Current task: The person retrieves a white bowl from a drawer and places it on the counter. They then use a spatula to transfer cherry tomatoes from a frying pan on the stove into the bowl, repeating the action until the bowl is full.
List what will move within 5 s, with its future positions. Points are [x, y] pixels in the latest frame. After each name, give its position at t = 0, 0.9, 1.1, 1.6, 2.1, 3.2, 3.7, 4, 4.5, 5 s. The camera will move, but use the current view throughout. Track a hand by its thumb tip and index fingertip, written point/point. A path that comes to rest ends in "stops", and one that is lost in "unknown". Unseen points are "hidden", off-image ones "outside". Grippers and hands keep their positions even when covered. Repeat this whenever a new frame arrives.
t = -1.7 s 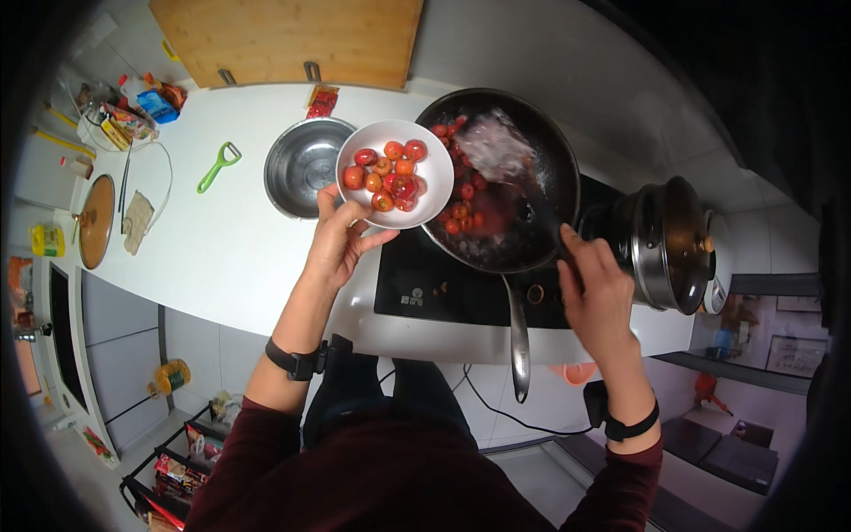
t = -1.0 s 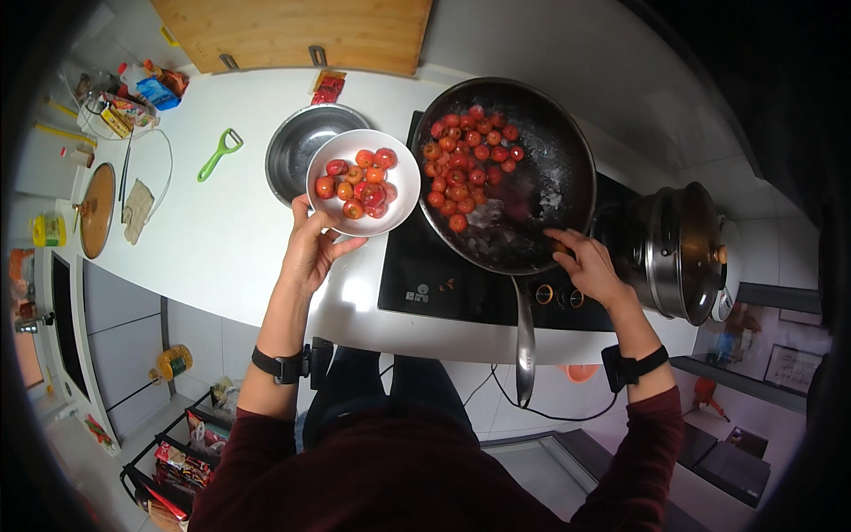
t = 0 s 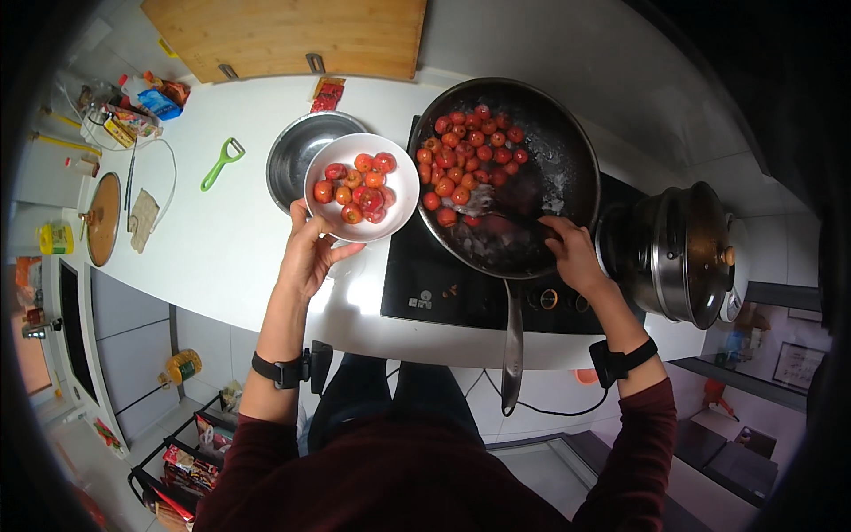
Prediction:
white bowl: [362, 188] [372, 188] [370, 191] [355, 182] [355, 166] [359, 174] [355, 174] [349, 178] [339, 213] [342, 219]
spatula with wooden handle: [509, 213] [504, 177] [488, 161] [582, 199] [519, 196] [510, 191] [514, 171] [456, 157] [454, 164] [532, 195]
left hand: [334, 222]/[322, 198] [354, 209]/[343, 188] [357, 213]/[345, 190] [338, 212]/[328, 189] [332, 203]/[325, 179] [333, 207]/[324, 185] [339, 194]/[328, 173] [339, 199]/[330, 180] [333, 239]/[328, 207] [334, 249]/[332, 212]
right hand: [550, 241]/[542, 219] [594, 222]/[578, 187] [597, 207]/[577, 170] [622, 229]/[613, 208] [562, 224]/[551, 203] [557, 223]/[549, 199] [584, 212]/[574, 184] [573, 187]/[527, 143] [557, 203]/[534, 168] [580, 247]/[573, 217]

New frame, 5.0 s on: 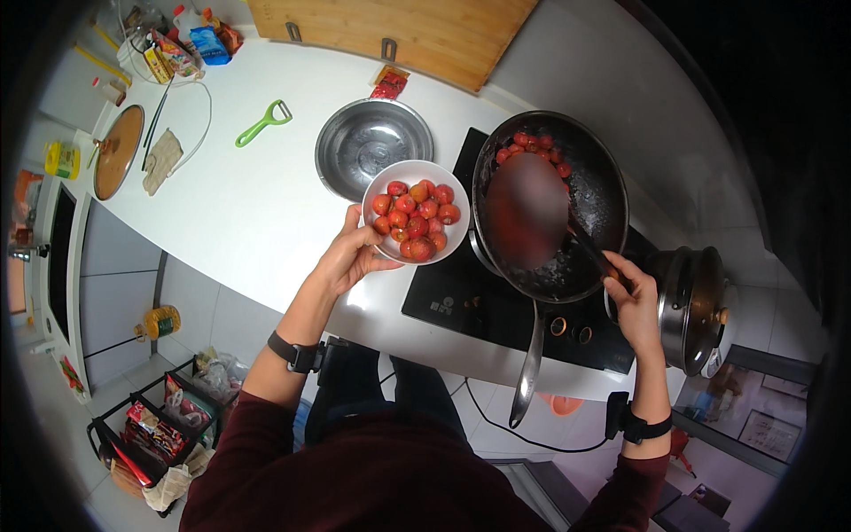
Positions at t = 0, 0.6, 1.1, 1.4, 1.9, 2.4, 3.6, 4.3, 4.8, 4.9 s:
white bowl: [415, 211] [396, 252] stops
spatula with wooden handle: [572, 229] [572, 273] [562, 269] [555, 268] [557, 272] [552, 264] [537, 226] [557, 240] [460, 253] [468, 249]
single cherry tomato: hidden [438, 181] [438, 181] [445, 184] [459, 191] [489, 205] hidden hidden hidden hidden
left hand: [377, 239]/[377, 201] [361, 271]/[363, 242] [359, 246]/[347, 227] [435, 191]/[432, 169] [436, 190]/[431, 171] [473, 220]/[481, 196] [357, 262]/[338, 233] [362, 264]/[337, 230] [372, 269]/[346, 234] [372, 268]/[346, 234]
right hand: [604, 284]/[603, 256] [613, 305]/[606, 282] [598, 303]/[592, 280] [594, 310]/[589, 286] [591, 312]/[588, 290] [587, 303]/[583, 279] [564, 268]/[562, 244] [588, 292]/[587, 264] [518, 287]/[510, 260] [528, 289]/[520, 262]

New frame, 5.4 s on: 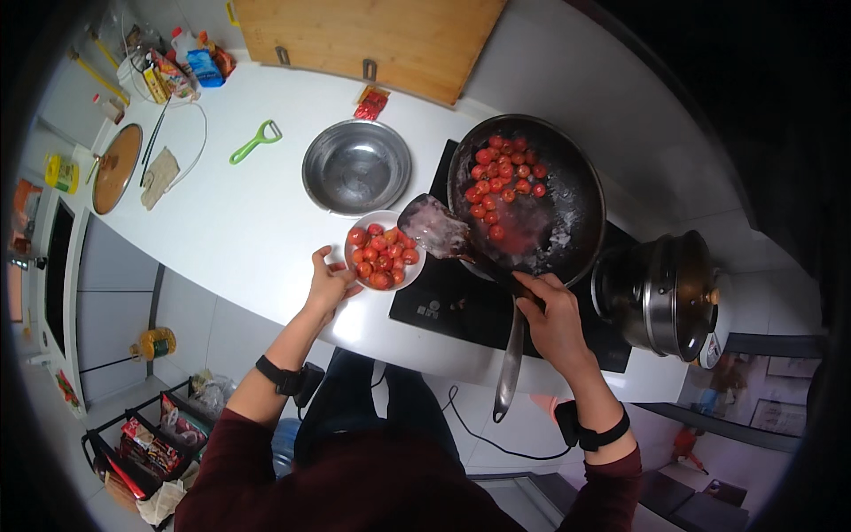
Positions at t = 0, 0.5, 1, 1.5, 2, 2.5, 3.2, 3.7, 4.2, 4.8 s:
spatula with wooden handle: [472, 254] [570, 241] [533, 209] [524, 208] [526, 209] [519, 204] [534, 209] [474, 250] [477, 244] [524, 251]
left hand: [355, 273]/[330, 247] [343, 266]/[318, 242] [353, 237]/[335, 209] [353, 237]/[336, 208] [347, 244]/[330, 217] [350, 250]/[333, 223] [346, 257]/[329, 230] [344, 264]/[327, 241] [339, 270]/[324, 247] [342, 264]/[335, 268]
right hand: [524, 303]/[518, 274] [598, 279]/[596, 258] [560, 246]/[556, 226] [548, 247]/[546, 226] [545, 246]/[544, 226] [541, 246]/[543, 225] [555, 255]/[557, 233] [533, 289]/[524, 263] [541, 292]/[531, 263] [568, 298]/[564, 271]

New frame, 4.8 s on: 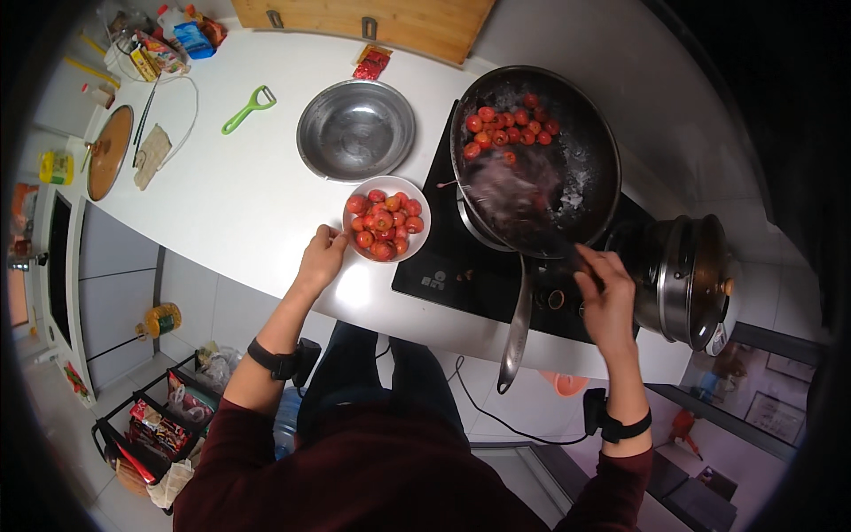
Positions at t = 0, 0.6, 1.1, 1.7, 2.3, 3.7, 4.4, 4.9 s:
white bowl: [387, 219] [387, 219] [387, 219] [387, 219] [385, 220] [290, 158] stops
spatula with wooden handle: [539, 225] [551, 224] [540, 205] [540, 221] stops
beige cleaning cloth: [152, 154] [152, 154] [152, 154] [152, 154] [163, 149] [428, 131] [439, 167] [426, 228]
left hand: [342, 233]/[335, 237] [329, 195]/[324, 211] [328, 202]/[320, 213] [199, 181]/[174, 172] [160, 174]/[160, 153] [422, 160]/[431, 135] [434, 209]/[451, 195] [405, 251]/[427, 241]
right hand: [582, 276]/[580, 247] [586, 258]/[581, 237] [572, 243]/[568, 221] [584, 323]/[594, 281] [416, 267]/[432, 253] [392, 309]/[413, 290] [389, 322]/[407, 301] [402, 320]/[408, 294]

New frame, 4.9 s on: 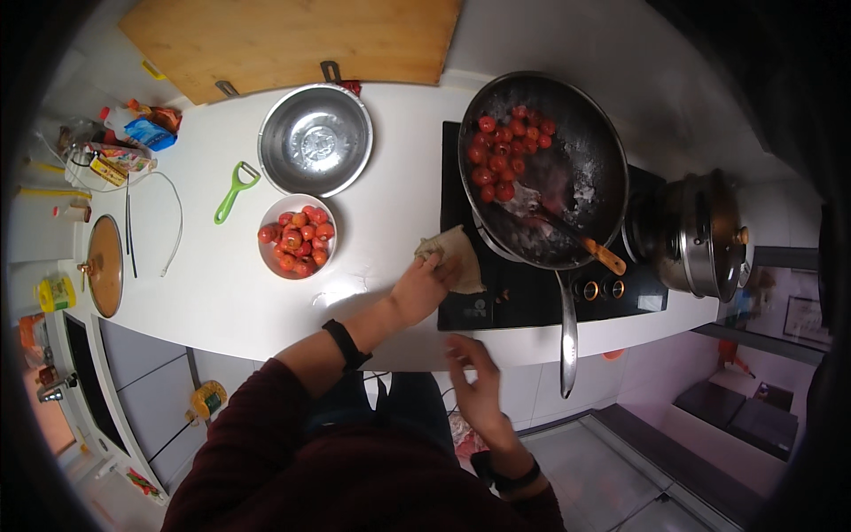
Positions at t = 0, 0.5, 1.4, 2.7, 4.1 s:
white bowl: [298, 237] [298, 237] [298, 237] [302, 229] [400, 178]
spatula with wooden handle: [561, 226] [561, 226] [561, 226] [561, 226] [553, 200]
left hand: [437, 286]/[455, 270] [438, 289]/[446, 276] [366, 286]/[370, 277] [288, 264]/[285, 231] [373, 206]/[365, 169]
right hand: [459, 359]/[458, 334] [565, 331]/[588, 295] [572, 459]/[517, 436] [580, 309]/[611, 265] [601, 228]/[591, 203]

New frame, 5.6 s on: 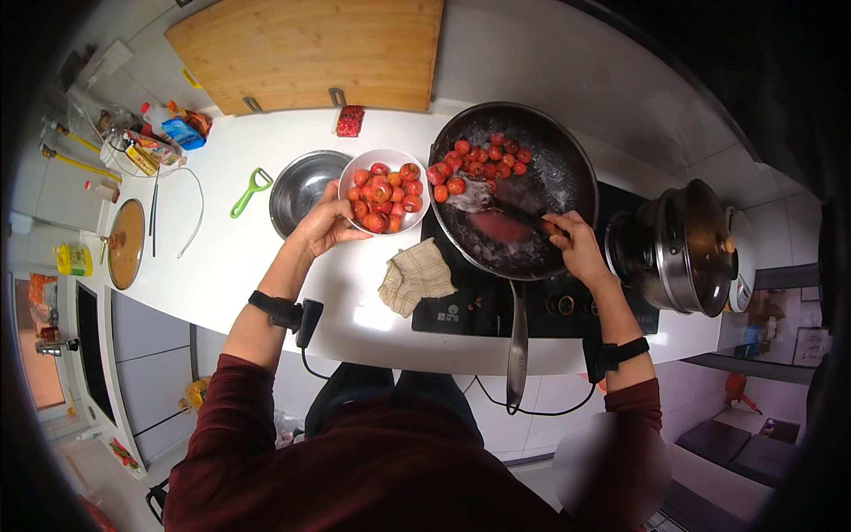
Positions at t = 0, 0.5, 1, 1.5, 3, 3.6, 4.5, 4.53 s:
spatula with wooden handle: [509, 210] [510, 206] [479, 178] [544, 180] [507, 207] [504, 194] [450, 173] [448, 171]
right hand: [555, 240]/[547, 216] [561, 237]/[552, 212] [558, 204]/[540, 175] [598, 212]/[585, 182] [554, 234]/[544, 211] [552, 222]/[545, 200] [537, 188]/[509, 163] [537, 185]/[506, 158]

